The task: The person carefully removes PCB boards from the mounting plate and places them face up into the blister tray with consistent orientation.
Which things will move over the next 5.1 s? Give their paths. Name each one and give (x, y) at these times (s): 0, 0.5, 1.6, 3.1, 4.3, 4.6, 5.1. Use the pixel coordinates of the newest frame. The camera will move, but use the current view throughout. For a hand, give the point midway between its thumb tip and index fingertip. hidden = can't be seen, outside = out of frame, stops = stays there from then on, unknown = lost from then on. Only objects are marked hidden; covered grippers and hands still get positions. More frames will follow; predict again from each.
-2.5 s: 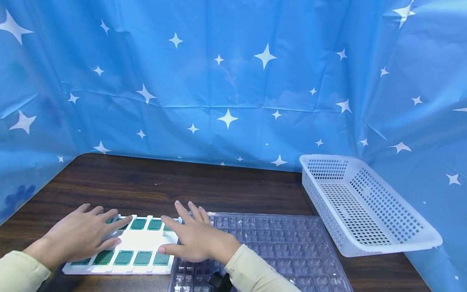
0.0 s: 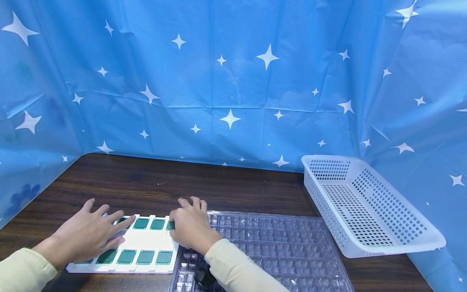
small square green PCB board: (172, 225) (172, 225) (172, 223) (196, 215) stops
right hand: (166, 218) (167, 217) (167, 216) (189, 208) stops

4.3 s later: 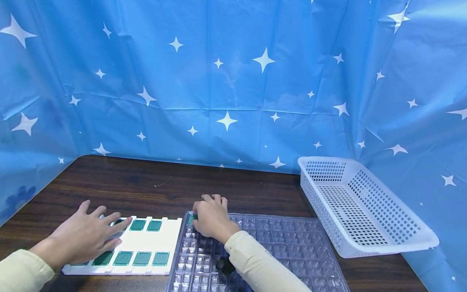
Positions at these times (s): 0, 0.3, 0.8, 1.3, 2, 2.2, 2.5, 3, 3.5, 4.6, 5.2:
right hand: (186, 209) (186, 209) (185, 209) (184, 211) (174, 216) (167, 220) (159, 227) (156, 232) (153, 240) (153, 247) (153, 248)

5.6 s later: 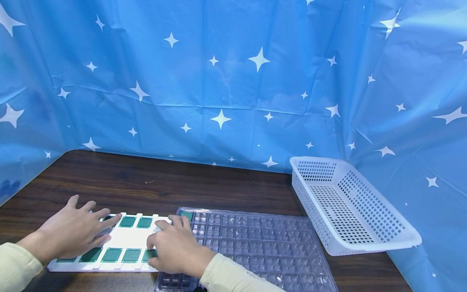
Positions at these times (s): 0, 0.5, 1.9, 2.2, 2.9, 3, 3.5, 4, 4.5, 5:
small square green PCB board: (150, 255) (150, 255) (157, 247) (160, 245) (179, 231) (184, 228) (194, 220) (203, 216) (205, 216) (201, 217)
right hand: (145, 245) (147, 247) (155, 241) (156, 238) (172, 226) (175, 223) (185, 215) (192, 211) (195, 209) (190, 209)

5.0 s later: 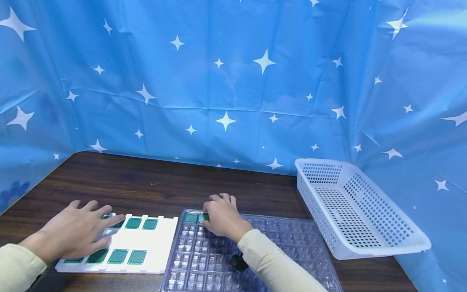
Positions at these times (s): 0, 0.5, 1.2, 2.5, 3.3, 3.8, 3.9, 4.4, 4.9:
left hand: (119, 221) (119, 221) (120, 221) (120, 220) (113, 219) (111, 218) stops
right hand: (195, 210) (194, 210) (194, 211) (192, 210) (189, 212) (187, 212) (186, 213) (176, 211) (160, 212)

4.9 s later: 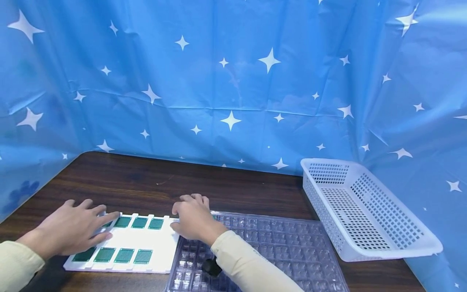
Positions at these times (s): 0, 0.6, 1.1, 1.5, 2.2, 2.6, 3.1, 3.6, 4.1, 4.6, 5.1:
small square green PCB board: (155, 224) (155, 224) (155, 224) (154, 224) (154, 224) (154, 224) (154, 223) (156, 220) (172, 219) (180, 220) (195, 218)
right hand: (166, 212) (152, 214) (147, 218) (151, 220) (151, 218) (151, 218) (152, 220) (152, 216) (167, 214) (176, 214) (188, 212)

